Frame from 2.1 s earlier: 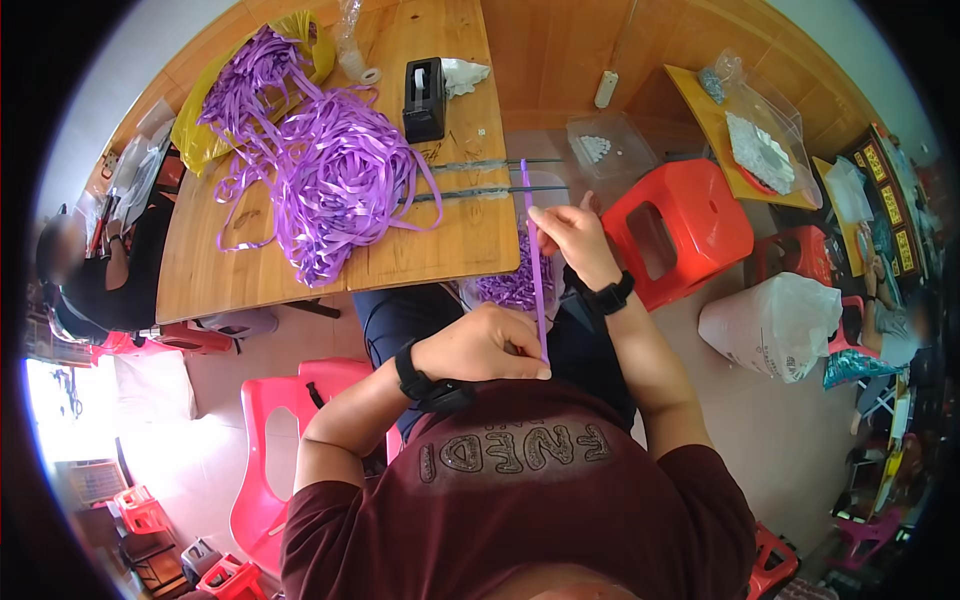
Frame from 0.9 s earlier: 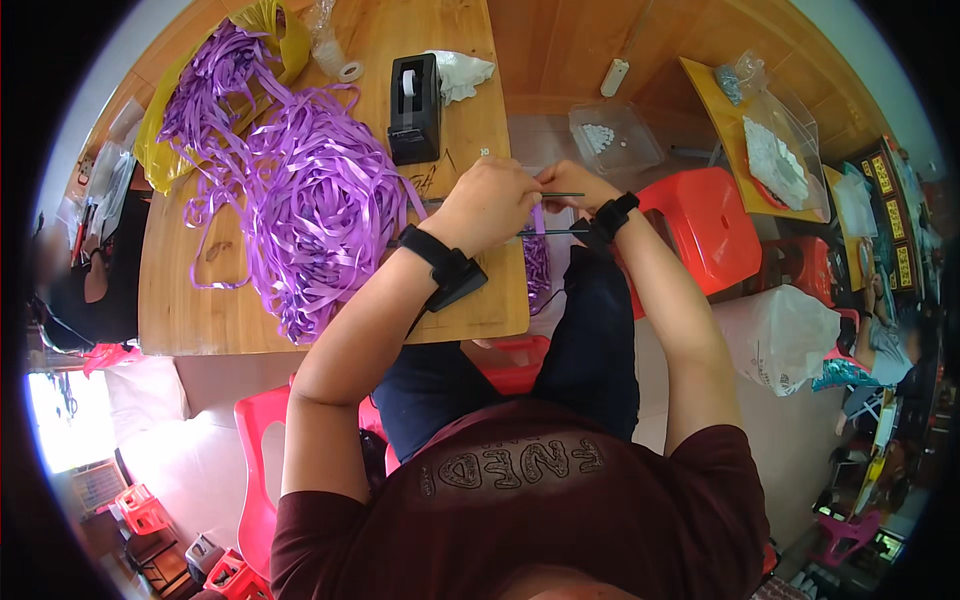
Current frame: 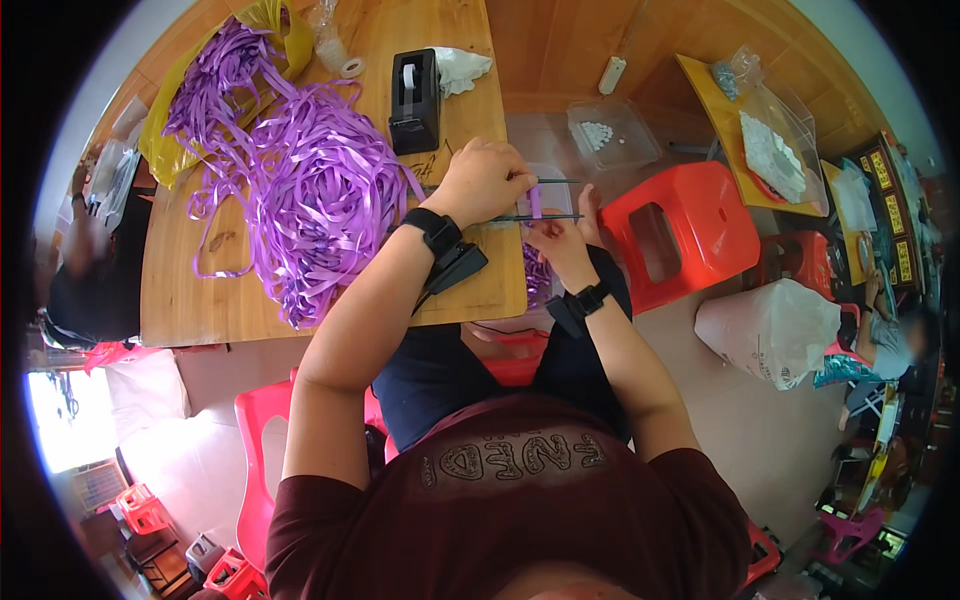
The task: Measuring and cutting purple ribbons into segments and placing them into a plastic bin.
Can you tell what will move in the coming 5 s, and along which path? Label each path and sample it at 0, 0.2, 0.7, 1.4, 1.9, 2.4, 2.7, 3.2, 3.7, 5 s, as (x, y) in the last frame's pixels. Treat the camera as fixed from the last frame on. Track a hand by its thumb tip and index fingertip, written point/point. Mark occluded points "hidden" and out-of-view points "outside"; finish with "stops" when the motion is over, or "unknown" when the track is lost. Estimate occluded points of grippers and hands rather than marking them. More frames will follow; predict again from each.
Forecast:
purple ribbon strip: (534, 204) (536, 204) (535, 209) (543, 251) (548, 252) (543, 249) (543, 248) (543, 199) (535, 182) (537, 198)
right hand: (523, 233)/(528, 226) (513, 215)/(523, 207) (516, 238)/(519, 252) (546, 332)/(533, 322) (551, 326)/(543, 320) (554, 320)/(539, 328) (550, 320)/(536, 326) (555, 183)/(550, 157) (528, 151)/(518, 145) (539, 219)/(529, 228)

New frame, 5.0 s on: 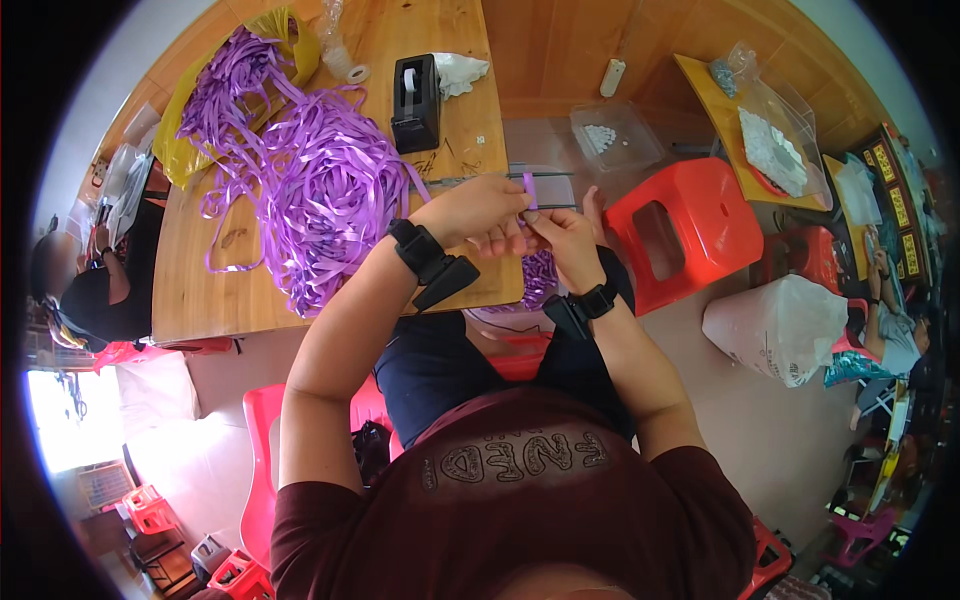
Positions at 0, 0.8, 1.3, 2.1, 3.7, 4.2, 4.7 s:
small piece of clear tape: hidden hidden (406, 97) (523, 181) hidden hidden hidden
right hand: (532, 213)/(524, 222) (414, 94)/(423, 101) (411, 103)/(422, 112) (523, 178)/(531, 178) (581, 180)/(573, 178) (544, 199)/(536, 205) (541, 190)/(519, 195)

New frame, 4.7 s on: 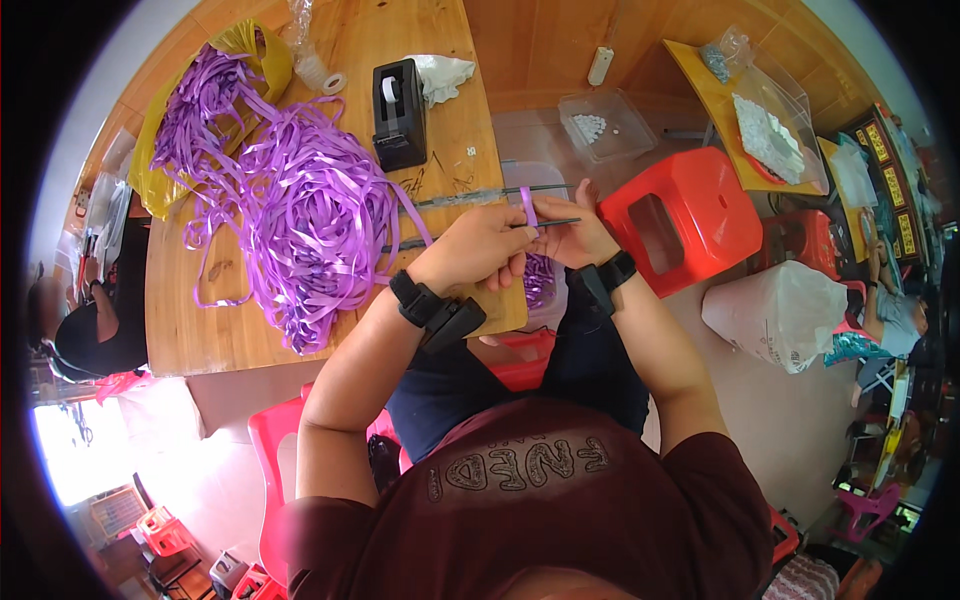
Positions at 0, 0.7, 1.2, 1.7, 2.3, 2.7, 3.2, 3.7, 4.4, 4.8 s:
purple ribbon strip: (528, 207) (526, 206) (533, 207) (567, 194) hidden hidden hidden hidden hidden hidden
purple ribbon strip: hidden hidden hidden (378, 191) (334, 186) (502, 263) (548, 256) (604, 266) (539, 197) (524, 253)
left hand: (531, 235)/(534, 245) (528, 236)/(532, 245) (534, 233)/(530, 251) (372, 189)/(356, 199) (322, 179)/(323, 180) (488, 313)/(480, 322) (522, 266)/(519, 286) (583, 249)/(579, 233) (529, 201)/(542, 179) (518, 206)/(527, 177)
right hand: (541, 200)/(517, 206) (532, 199)/(505, 209) (540, 198)/(513, 214) (591, 185)/(580, 186) (605, 199)/(605, 178) (521, 245)/(501, 212) (551, 280)/(545, 223) (610, 214)/(599, 186) (530, 192)/(517, 176) (520, 280)/(518, 290)

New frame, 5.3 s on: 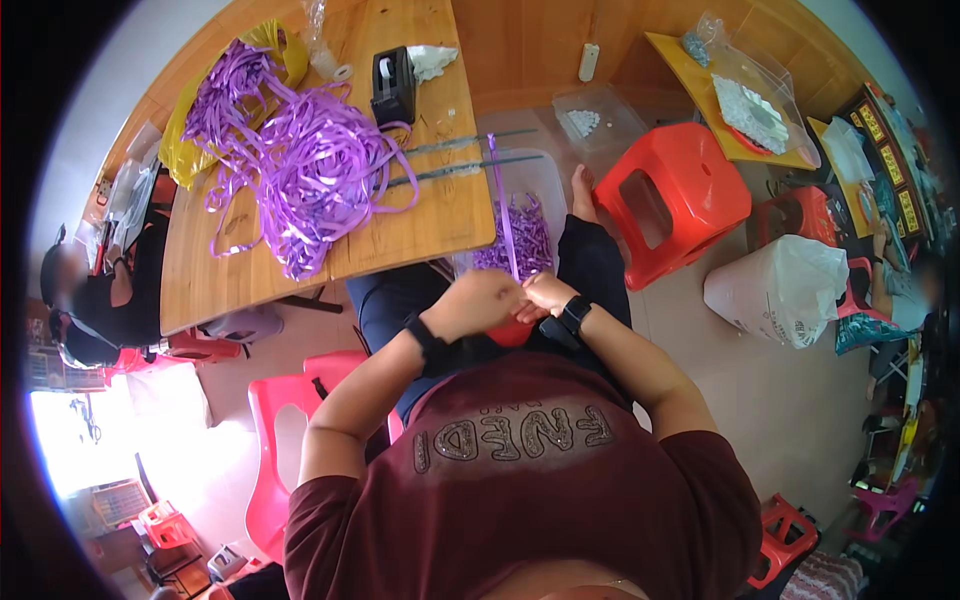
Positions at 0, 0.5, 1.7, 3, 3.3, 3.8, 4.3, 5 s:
left hand: (518, 293)/(515, 286) (521, 282)/(517, 282) (525, 296)/(524, 292) (525, 257)/(521, 262) (527, 258)/(522, 262) (529, 254)/(525, 268) (529, 260)/(529, 275) (521, 242)/(517, 242)
right hand: (517, 295)/(514, 300) (519, 299)/(514, 307) (515, 309)/(518, 312) (507, 163)/(499, 157) (509, 176)/(504, 168) (506, 170)/(501, 176) (507, 172)/(501, 179) (513, 181)/(501, 169)

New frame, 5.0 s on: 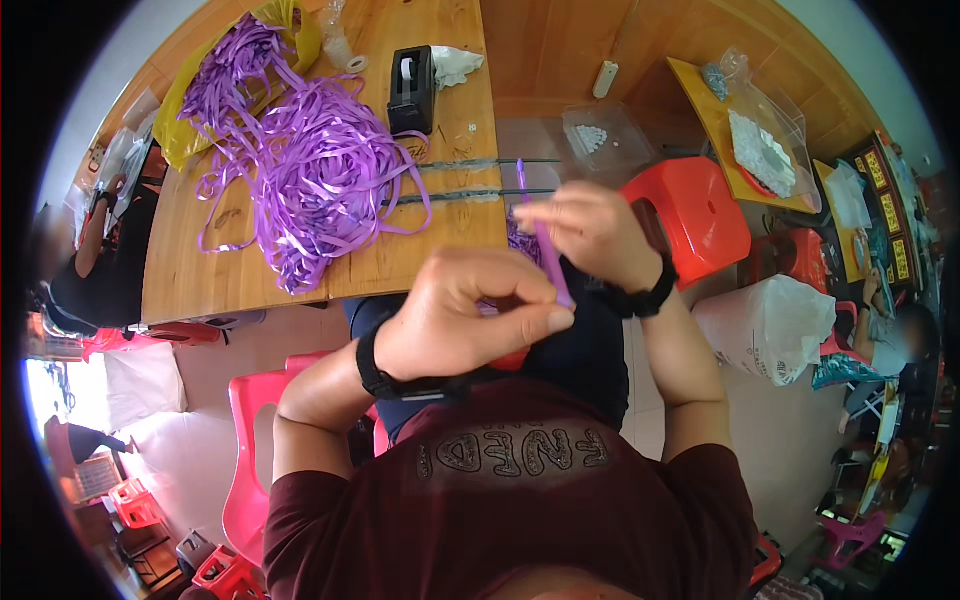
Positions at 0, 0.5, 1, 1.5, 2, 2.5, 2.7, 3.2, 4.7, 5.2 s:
purple ribbon strip: (546, 252) (523, 152) (530, 184) (529, 191) (529, 224) (530, 181) (529, 153) (526, 164) (524, 178) (532, 173)
left hand: (554, 310)/(549, 308) (509, 119)/(508, 115) (521, 162)/(518, 159) (526, 163)/(517, 163) (521, 159)/(510, 158) (520, 152)/(512, 154) (508, 136)/(507, 145) (510, 132)/(511, 140) (524, 185)/(524, 203) (530, 196)/(532, 214)
right hand: (539, 222)/(528, 208) (521, 124)/(526, 124) (526, 178)/(529, 187) (513, 228)/(518, 239) (529, 299)/(523, 293) (555, 214)/(547, 195) (536, 127)/(529, 110) (519, 139)/(516, 135) (534, 201)/(527, 218) (418, 85)/(428, 93)

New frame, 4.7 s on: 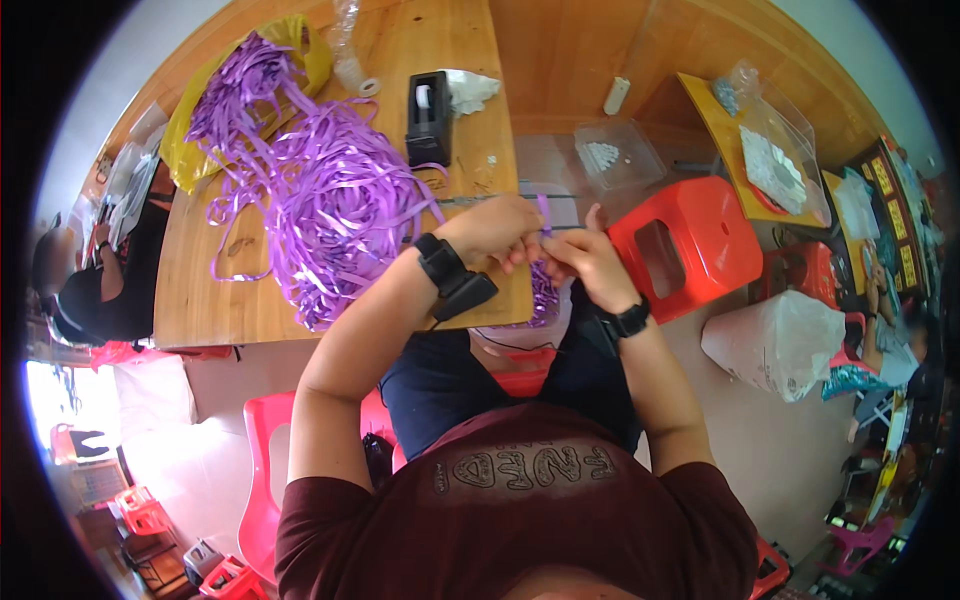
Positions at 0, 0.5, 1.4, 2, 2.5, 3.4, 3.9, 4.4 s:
small piece of clear tape: hidden hidden (440, 146) (548, 201) (544, 207) hidden hidden hidden
left hand: (544, 220)/(543, 238) (550, 232)/(551, 250) (559, 233)/(553, 256) (550, 234)/(545, 252) (547, 235)/(541, 252) stops
right hand: (554, 238)/(546, 253) (432, 114)/(442, 122) (440, 152)/(449, 162) (551, 199)/(561, 201) (551, 209)/(571, 204) (593, 198)/(569, 188) (551, 213)/(535, 217) (544, 216)/(522, 216)

